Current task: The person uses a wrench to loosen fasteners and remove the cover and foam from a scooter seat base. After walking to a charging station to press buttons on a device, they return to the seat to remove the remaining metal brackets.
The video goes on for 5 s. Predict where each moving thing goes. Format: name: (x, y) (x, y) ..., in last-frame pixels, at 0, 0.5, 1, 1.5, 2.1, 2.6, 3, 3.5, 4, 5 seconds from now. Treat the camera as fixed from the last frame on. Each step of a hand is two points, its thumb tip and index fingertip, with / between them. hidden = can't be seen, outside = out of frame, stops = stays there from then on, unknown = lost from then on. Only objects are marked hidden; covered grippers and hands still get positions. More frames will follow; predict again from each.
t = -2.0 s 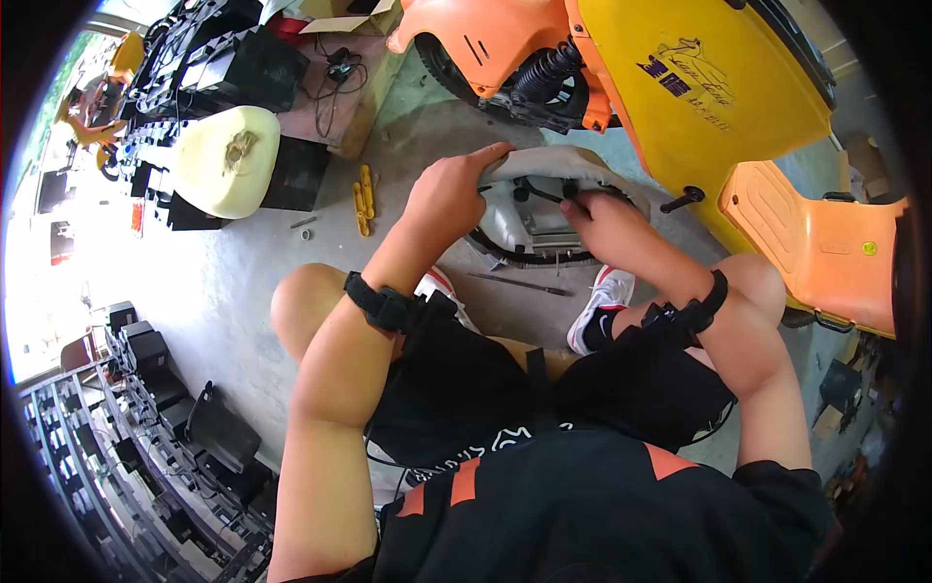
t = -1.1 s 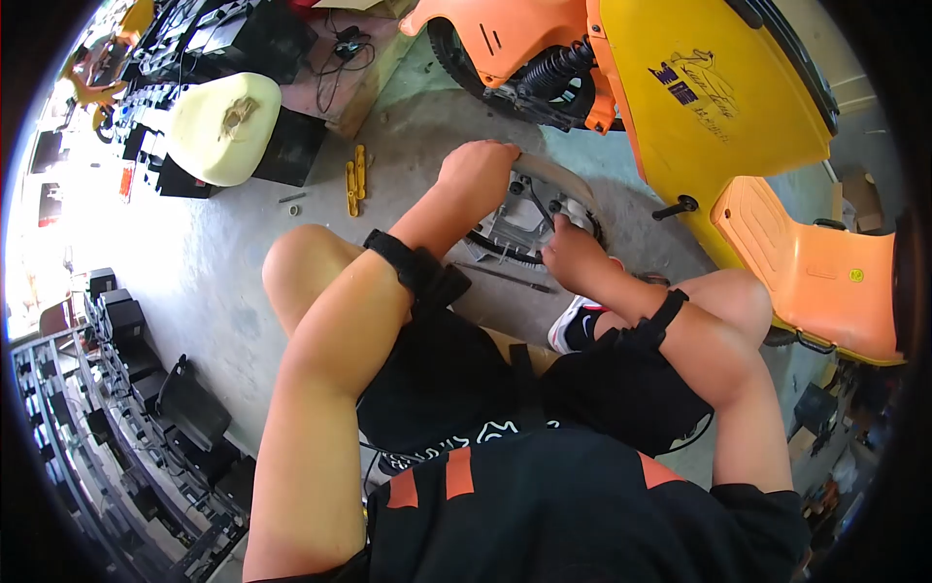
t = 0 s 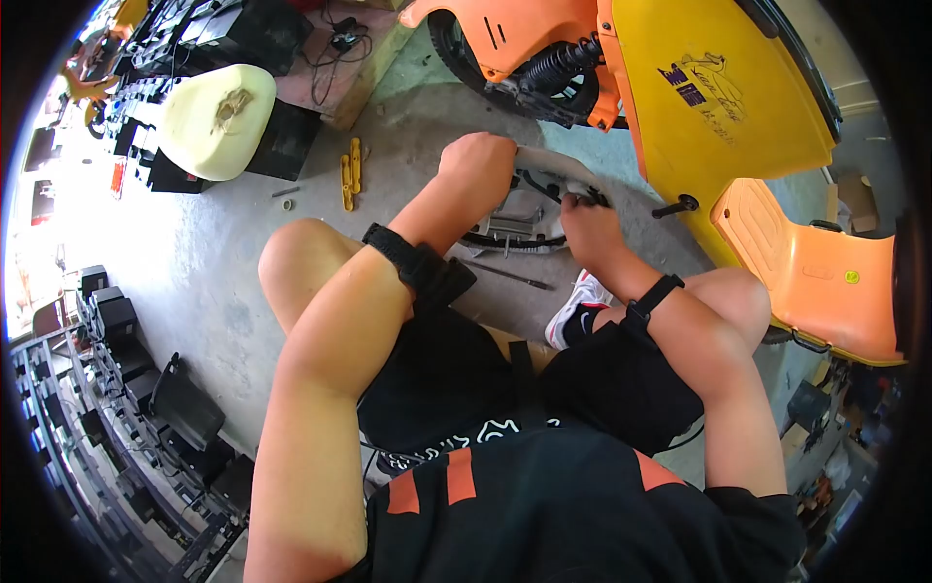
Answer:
grey scooter seat with white base: (533, 201) (530, 192) (521, 186) (509, 180) (514, 219) (501, 219) (506, 224) (494, 218) (485, 218) (495, 229)
black L-shaped wrench: (533, 184) (525, 172) (515, 160) (507, 152) (533, 217) (525, 207) (530, 218) (521, 216) (513, 211) (509, 201)
left hand: (491, 169)/(504, 162) (481, 172)/(492, 162) (481, 166)/(488, 152) (472, 160)/(475, 146) (497, 167)/(498, 121) (538, 200)/(526, 217) (575, 235)/(540, 237) (557, 271)/(511, 229) (556, 261)/(524, 246) (512, 188)/(511, 198)
right hand: (577, 220)/(574, 206) (563, 202)/(555, 186) (558, 179)/(529, 156) (527, 181)/(537, 143) (538, 206)/(557, 162) (539, 187)/(543, 180) (564, 195)/(545, 203) (541, 170)/(520, 191) (513, 183)/(512, 184) (521, 169)/(512, 178)

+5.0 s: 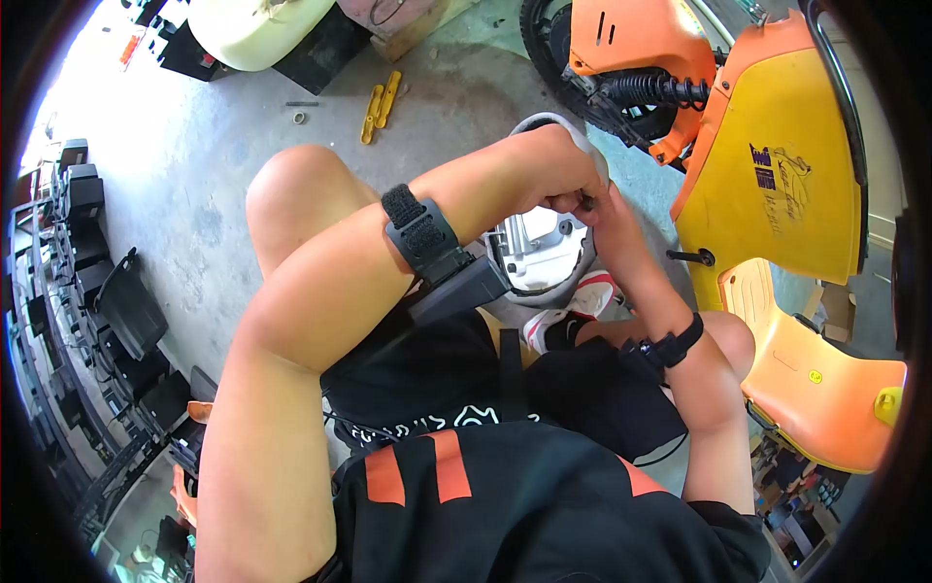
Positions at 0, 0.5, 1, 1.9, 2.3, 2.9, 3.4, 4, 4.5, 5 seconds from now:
grey scooter seat with white base: (545, 220) (542, 227) (550, 218) (559, 211) (553, 210) (544, 191) (545, 208) (548, 212) (539, 216) (536, 214)
black L-shaped wrench: (585, 203) hidden hidden (535, 178) (574, 219) (570, 185) (564, 151) (565, 163) (558, 160) (538, 159)
left hand: (595, 193)/(587, 201) (606, 188)/(602, 175) (604, 123)/(575, 122) (515, 175)/(499, 173) (570, 265)/(548, 276) (582, 241)/(559, 236) (561, 128)/(544, 147) (562, 140)/(545, 164) (563, 126)/(556, 149) (528, 120)/(528, 129)
right hand: (598, 174)/(577, 176) (591, 193)/(594, 171) (588, 222)/(602, 169) (609, 221)/(615, 179) (605, 218)/(615, 182) (598, 185)/(597, 165) (585, 207)/(600, 172) (593, 214)/(609, 174) (581, 221)/(597, 177) (584, 222)/(593, 177)

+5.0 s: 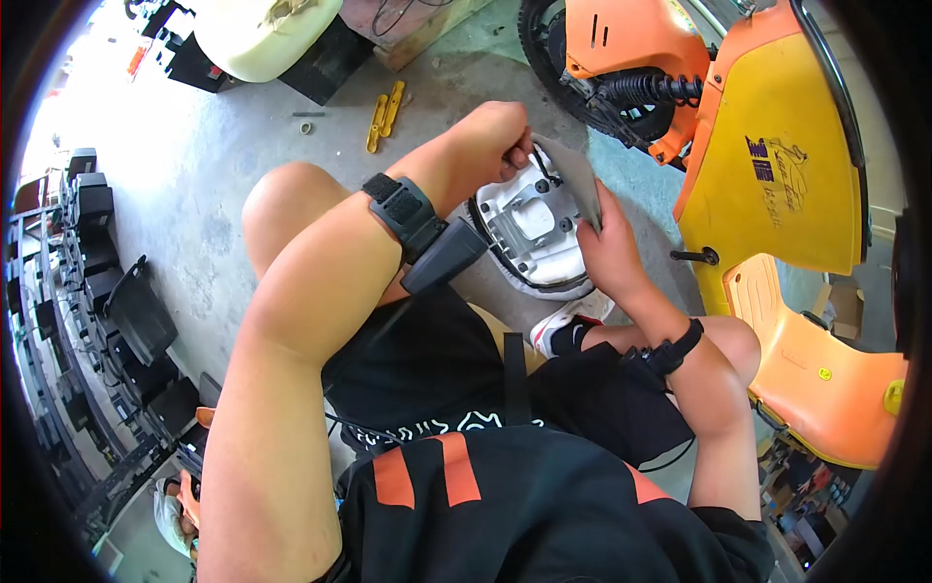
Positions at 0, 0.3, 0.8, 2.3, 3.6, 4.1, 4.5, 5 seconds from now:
grey scooter seat with white base: (536, 216) (535, 215) (544, 213) (532, 197) (545, 221) (588, 191) (591, 195) (581, 192)
black L-shaped wrench: (536, 160) (514, 156) (535, 168) (559, 241) (529, 191) (558, 179) (567, 186) (563, 164)
left hand: (525, 124)/(524, 132) (485, 136)/(490, 154) (537, 164)/(515, 157) (566, 242)/(573, 240) (525, 185)/(502, 176) (555, 182)/(530, 180) (567, 196)/(541, 196) (566, 185)/(536, 188)
right hand: (584, 222)/(591, 177) (585, 224)/(594, 180) (592, 213)/(600, 175) (576, 211)/(577, 169) (586, 226)/(581, 181) (628, 198)/(632, 159) (620, 197)/(634, 166) (613, 194)/(630, 164)

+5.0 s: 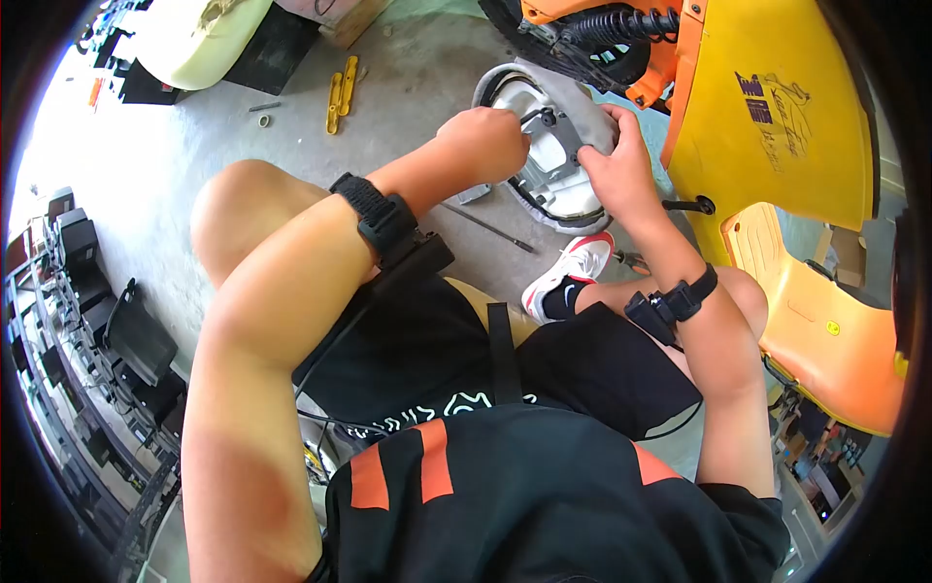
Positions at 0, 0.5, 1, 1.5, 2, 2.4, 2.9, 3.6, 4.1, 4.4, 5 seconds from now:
black L-shaped wrench: (526, 118) (530, 121) (541, 118) (553, 115) (548, 113) (543, 105) (534, 92) (521, 97) (524, 107) (513, 105) (533, 134)
left hand: (530, 141)/(499, 148) (520, 129)/(498, 137) (541, 131)/(540, 152) (531, 161)/(533, 160) (535, 145)/(538, 158) (553, 131)/(552, 148) (558, 91)/(550, 98) (494, 66)/(499, 86) (516, 103)/(489, 99) (504, 100)/(478, 101) (522, 143)/(511, 166)

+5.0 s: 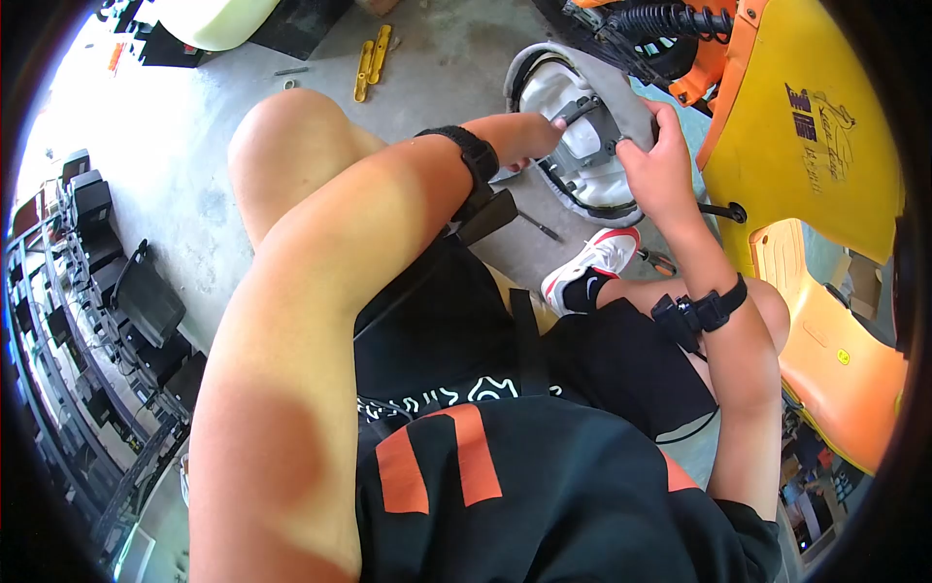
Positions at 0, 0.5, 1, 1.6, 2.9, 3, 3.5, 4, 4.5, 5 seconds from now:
black L-shaped wrench: (571, 118) (601, 120) (587, 108) (589, 112) (595, 129) (598, 135) (613, 171) (612, 154) (601, 133) (592, 109)
left hand: (560, 127)/(545, 149) (623, 144)/(635, 156) (599, 136)/(608, 145) (593, 139)/(605, 139) (602, 149)/(595, 128) (607, 153)/(598, 133) (619, 153)/(611, 147) (588, 152)/(585, 159) (600, 104)/(612, 119) (612, 122)/(585, 111)
right hand: (623, 140)/(631, 105) (624, 128)/(636, 99) (628, 130)/(637, 98) (628, 131)/(638, 98) (626, 129)/(636, 98) (625, 131)/(636, 98) (623, 132)/(636, 99) (616, 130)/(629, 95) (603, 156)/(611, 81) (605, 126)/(624, 85)

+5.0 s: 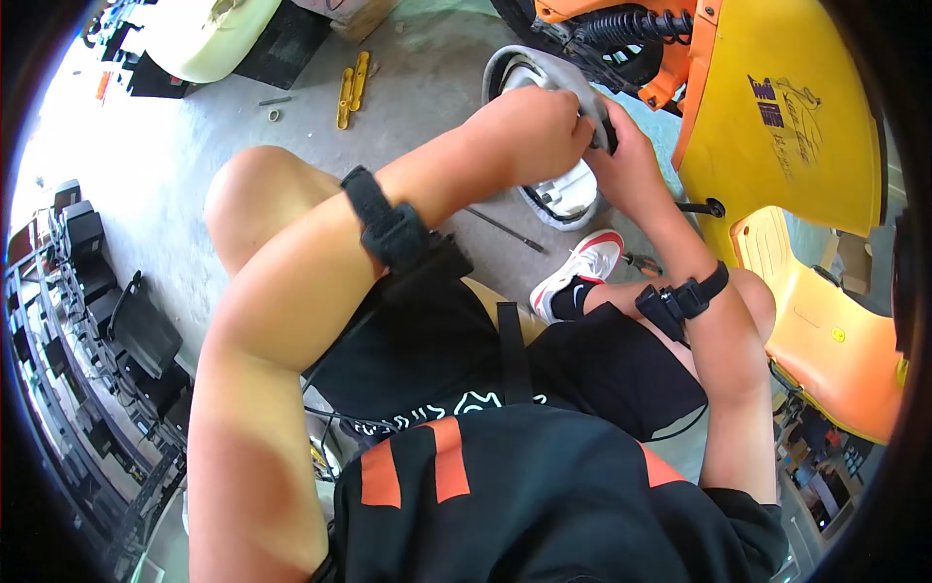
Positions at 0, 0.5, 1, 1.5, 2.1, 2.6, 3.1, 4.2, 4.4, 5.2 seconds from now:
black L-shaped wrench: (561, 123) (549, 100) (536, 76) (500, 89) (509, 106) (529, 140) (581, 147) (543, 99) (533, 89) (501, 109)
left hand: (580, 134)/(554, 126) (590, 113)/(571, 101) (518, 52)/(506, 51) (457, 77)/(452, 82) (504, 118)/(471, 119) (528, 171)/(505, 190) (599, 188)/(590, 207) (561, 98)/(529, 112) (539, 68)/(502, 78) (488, 123)/(466, 123)
right hand: (575, 139)/(591, 97) (585, 139)/(590, 91) (591, 140)/(588, 87) (596, 145)/(586, 94) (607, 145)/(599, 98) (600, 152)/(589, 101) (603, 145)/(602, 93) (579, 155)/(572, 87) (588, 154)/(575, 86) (604, 156)/(589, 94)

